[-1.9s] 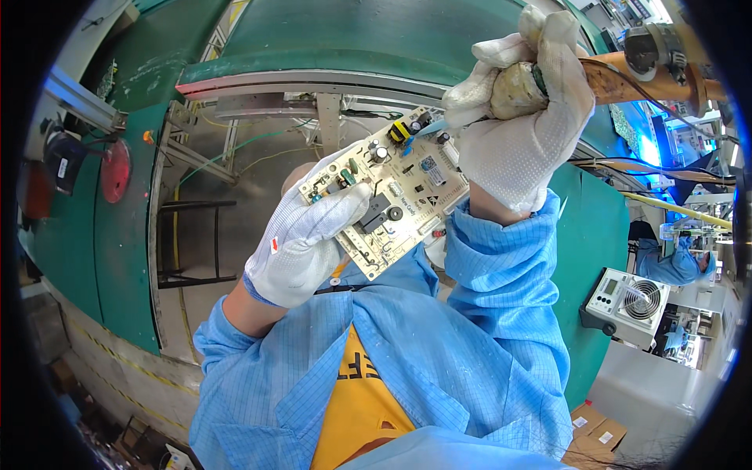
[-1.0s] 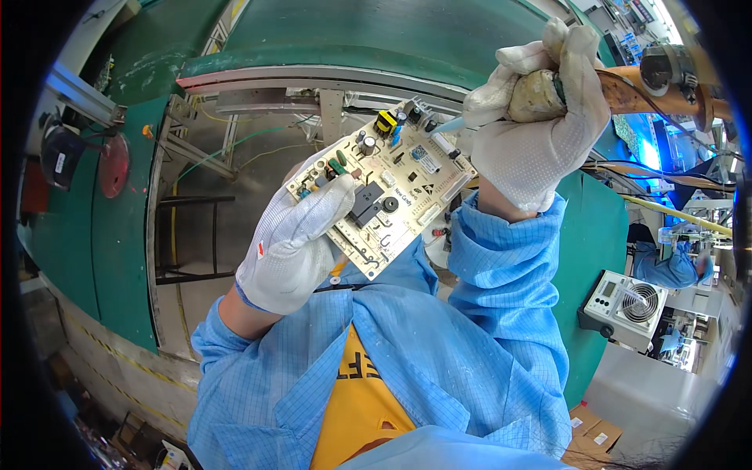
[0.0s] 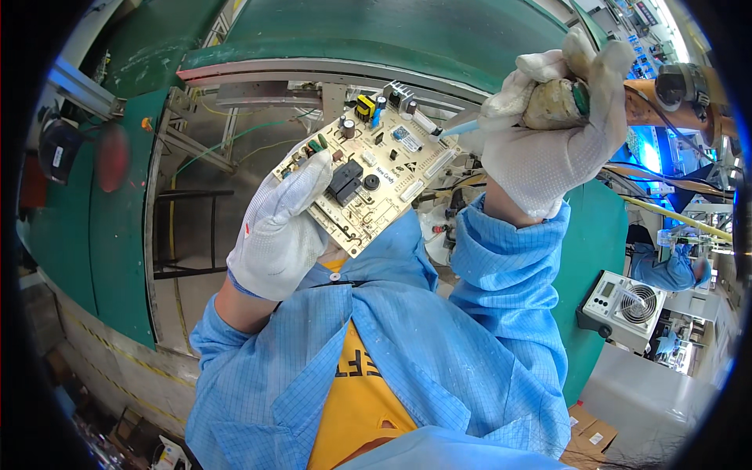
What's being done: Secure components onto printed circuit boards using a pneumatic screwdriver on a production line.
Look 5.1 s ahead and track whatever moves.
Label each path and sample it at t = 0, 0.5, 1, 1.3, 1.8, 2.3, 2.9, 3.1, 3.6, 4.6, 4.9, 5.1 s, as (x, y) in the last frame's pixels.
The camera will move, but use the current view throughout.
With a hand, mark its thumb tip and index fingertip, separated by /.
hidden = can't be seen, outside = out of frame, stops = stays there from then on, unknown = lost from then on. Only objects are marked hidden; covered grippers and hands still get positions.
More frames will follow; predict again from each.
cream and green circuit board: (368, 168) (306, 124) (141, 48) (123, 86) stops
cream and green circuit board: hidden hidden (637, 144) (637, 144) (633, 137) (632, 135) (632, 143) (626, 132) (581, 85) (297, 44) (174, 144) (148, 197)
orange pneumatic tool with blue nozzle: (585, 101) (600, 126) (639, 233) (626, 236) (626, 236) (626, 236) (626, 236) (626, 236) (626, 236) (626, 236) (626, 236) (633, 216)
left hand: (304, 165)/(336, 144) (273, 151)/(285, 121) (150, 59)/(133, 50) (172, 33)/(151, 21) (489, 119)/(481, 70) (497, 125)/(501, 77) (497, 129)/(502, 83) (487, 122)/(491, 77) (473, 109)/(475, 58) (292, 53)/(303, 32) (169, 158)/(176, 126) (148, 207)/(149, 172)
right hand: (628, 89)/(585, 47) (662, 139)/(622, 103) (634, 189)/(598, 151) (621, 164)/(591, 156) (608, 108)/(619, 104) (611, 106)/(619, 100) (619, 113)/(624, 105) (627, 128)/(624, 119) (579, 86)/(576, 79) (705, 198)/(686, 134) (692, 254)/(682, 136) (666, 232)/(670, 124)

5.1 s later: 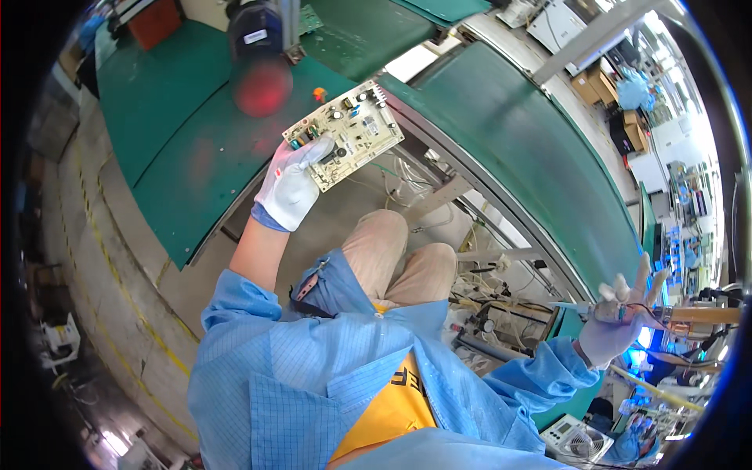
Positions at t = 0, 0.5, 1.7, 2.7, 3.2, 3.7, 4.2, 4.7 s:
cream and green circuit board: (344, 135) (275, 129) (341, 142) (514, 226) (524, 229) stops
orange pneumatic tool with blue nozzle: (625, 313) (630, 301) (628, 288) (620, 230) (618, 220) stops
left hand: (324, 140)/(333, 116) (253, 135)/(264, 119) (320, 135)/(337, 116) (502, 238)/(510, 208) (509, 244)/(511, 214) (512, 246)/(513, 216) (499, 242)/(502, 217) (489, 263)/(499, 223)
right hand: (643, 316)/(660, 268) (643, 288)/(650, 259) (644, 278)/(640, 238) (639, 216)/(624, 183) (633, 214)/(628, 181) (639, 221)/(627, 189) stops

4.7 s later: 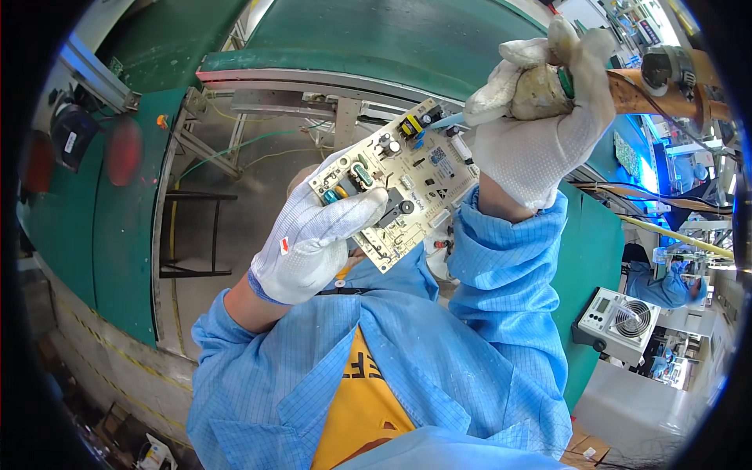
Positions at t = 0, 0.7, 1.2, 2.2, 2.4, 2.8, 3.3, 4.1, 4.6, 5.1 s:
cream and green circuit board: (395, 184) (390, 161) (384, 130) (280, 90) (194, 50) (140, 71) (131, 59) stops
orange pneumatic tool with blue nozzle: (573, 89) (559, 40) (583, 19) (616, 138) (631, 189) (630, 243) (618, 208) stops
left hand: (378, 244)/(374, 176) (344, 179)/(347, 139) (334, 139)/(360, 120) (259, 98)/(283, 80) (193, 58)/(189, 37) (149, 55)/(132, 48) (298, 49)/(288, 29) (284, 45)/(275, 17) (288, 22)/outside (334, 43)/(332, 6)
right hand: (610, 75)/(557, 33) (598, 40)/(557, 11) (625, 42)/(564, 7) (661, 160)/(628, 102) (662, 193)/(633, 152) (637, 213)/(615, 178) (508, 158)/(538, 150) (509, 160)/(534, 134) (492, 107)/(506, 92) (570, 105)/(583, 105)

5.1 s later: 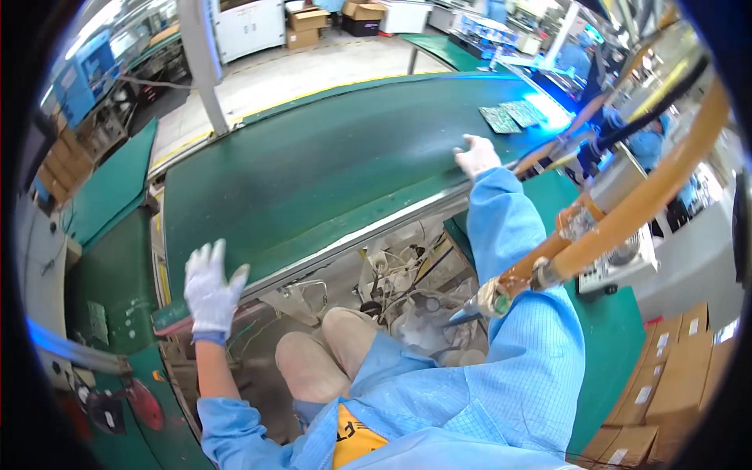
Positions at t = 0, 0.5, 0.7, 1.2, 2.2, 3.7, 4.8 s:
cream and green circuit board: (499, 120) (528, 134) (533, 136) (437, 136) (188, 219) (188, 444) (326, 384)
orange pneumatic tool with blue nozzle: (504, 295) (504, 295) (504, 295) (504, 295) (504, 295) (503, 260) (370, 354)
left hand: (242, 270)/(219, 242) (362, 273)/(350, 234) (365, 277)/(353, 239) (351, 241)/(325, 204) (178, 258)/(181, 240) (193, 456)/(184, 442) (322, 398)/(305, 357)
right hand: (455, 150)/(467, 137) (514, 139)/(533, 131) (515, 140)/(533, 139) (412, 156)/(416, 155) (495, 213)/(474, 157) (503, 237)/(475, 188) (377, 329)/(312, 277)

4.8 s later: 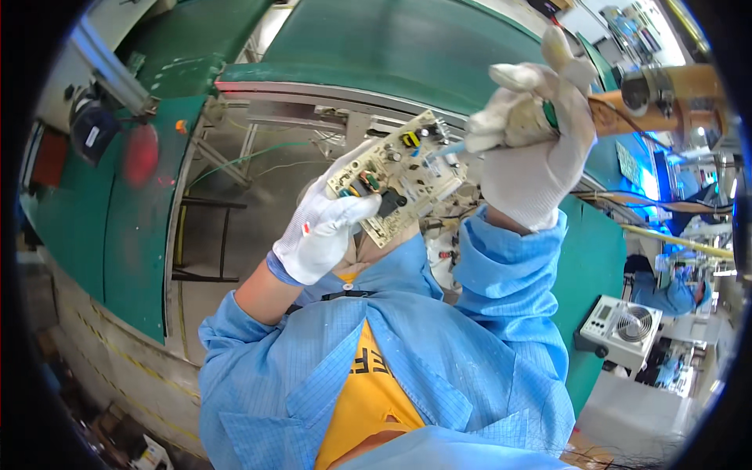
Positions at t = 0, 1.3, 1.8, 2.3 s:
cream and green circuit board: (397, 179) (411, 192) stops
orange pneumatic tool with blue nozzle: (557, 119) (545, 108) (542, 110) (553, 117)
left hand: (369, 200)/(373, 153) (371, 239)/(386, 213) (382, 246)/(394, 210) (378, 235)/(387, 206)
right hand: (579, 101)/(542, 36) (535, 84)/(501, 56) (548, 95)/(518, 54) (553, 102)/(530, 58)

